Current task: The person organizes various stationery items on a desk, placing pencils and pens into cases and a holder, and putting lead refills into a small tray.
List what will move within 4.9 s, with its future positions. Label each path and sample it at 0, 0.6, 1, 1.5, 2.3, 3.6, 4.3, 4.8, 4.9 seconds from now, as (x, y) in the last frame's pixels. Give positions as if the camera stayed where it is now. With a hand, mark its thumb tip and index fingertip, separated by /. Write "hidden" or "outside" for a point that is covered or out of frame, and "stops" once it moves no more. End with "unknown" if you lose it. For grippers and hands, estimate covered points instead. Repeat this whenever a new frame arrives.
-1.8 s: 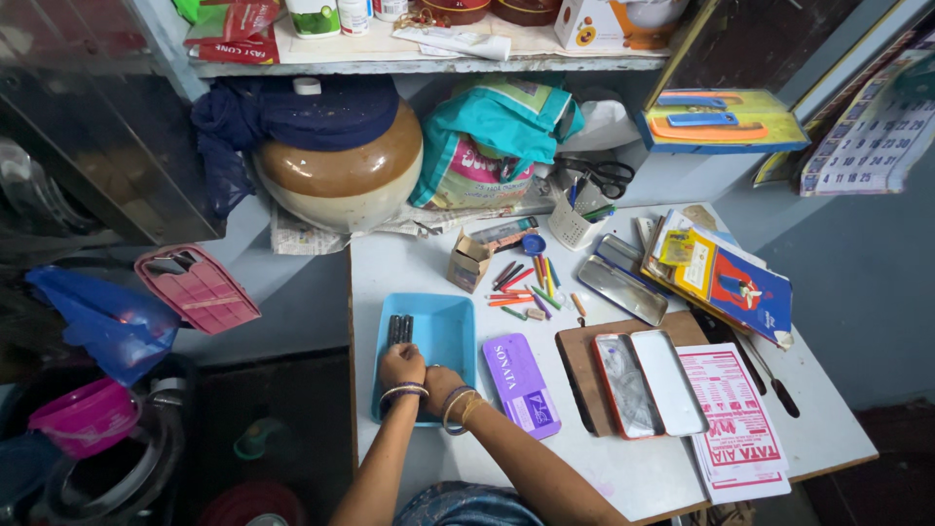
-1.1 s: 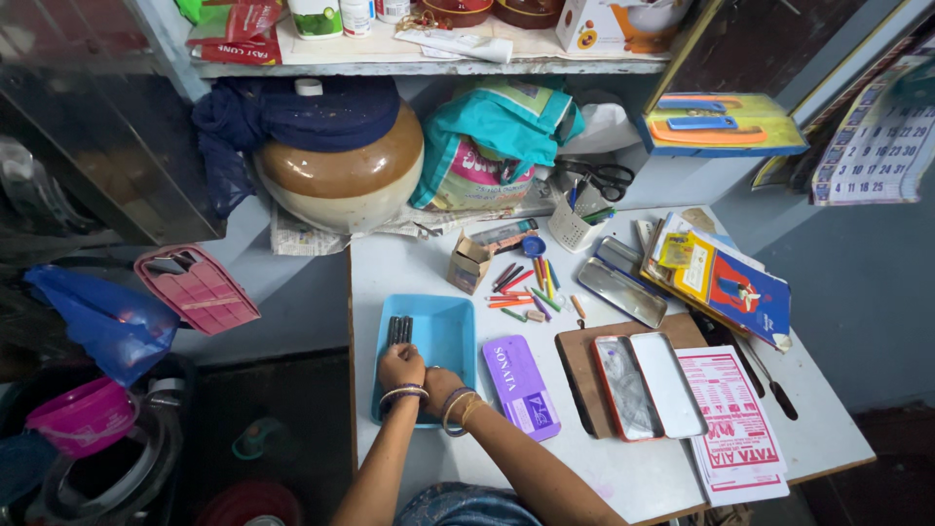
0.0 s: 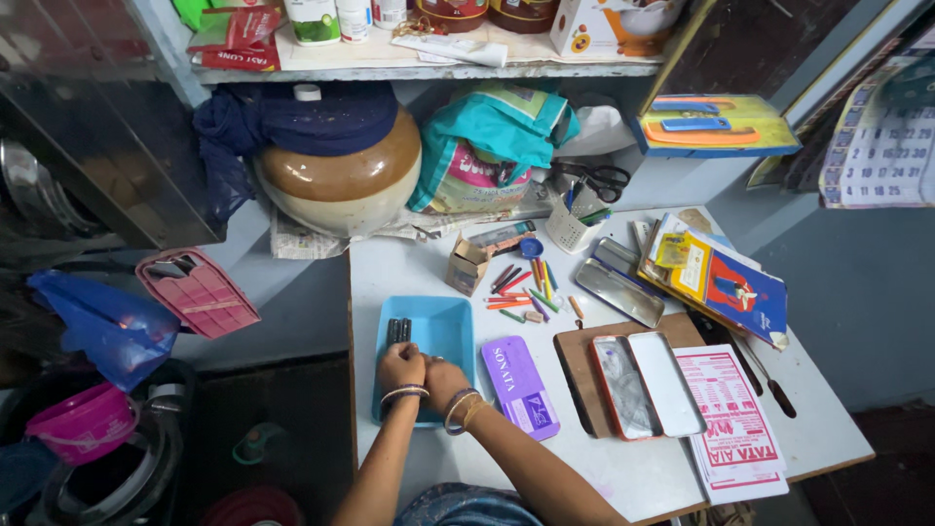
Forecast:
left hand: (414, 345)/(411, 346) (409, 334)/(408, 337) (408, 336)/(406, 339) (431, 325)/(427, 323) (500, 318)/(495, 314) (554, 327)/(547, 322) (557, 326)/(543, 318) (546, 317)/(536, 314) (546, 316)/(537, 312)
right hand: (413, 386)/(416, 360) (425, 356)/(419, 345) (443, 344)/(440, 335) (451, 351)/(447, 341) (519, 349)/(516, 335) (589, 340)/(588, 328) (585, 328)/(584, 315) (568, 318)/(567, 308) (566, 319)/(564, 308)

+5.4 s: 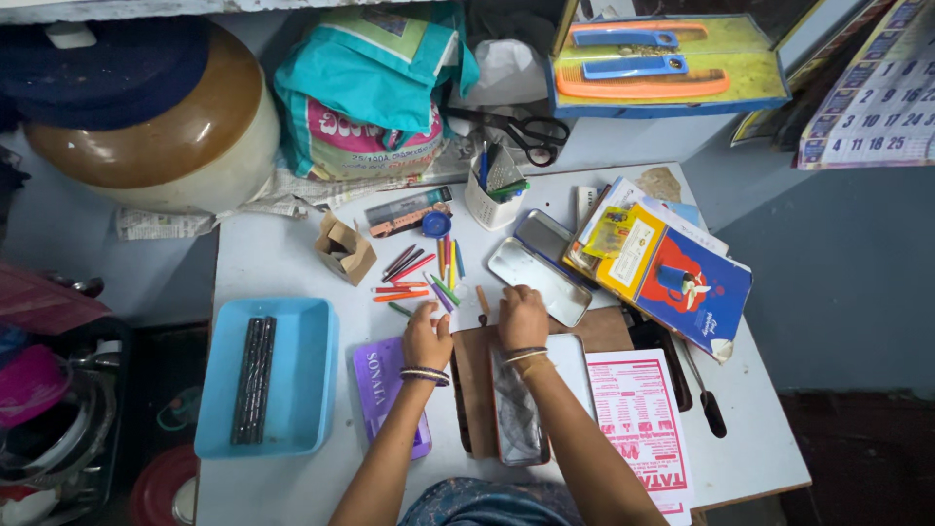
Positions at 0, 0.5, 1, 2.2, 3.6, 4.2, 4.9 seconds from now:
blue and silver hinged metal pencil tin: (542, 270) (541, 265) (544, 267) (535, 297) (486, 316) (505, 291) (564, 263)
left hand: (446, 317)/(436, 304) (447, 320)/(436, 307) (450, 322)/(439, 310) (469, 300)/(476, 308) (424, 303)/(432, 305) (395, 283)/(437, 294) (415, 297)/(438, 304)
right hand: (504, 302)/(505, 292) (546, 313)/(544, 310) (554, 319)/(550, 310) (558, 338)/(558, 335) (566, 357)/(535, 338) (559, 319)/(551, 301) (566, 296)/(572, 287)

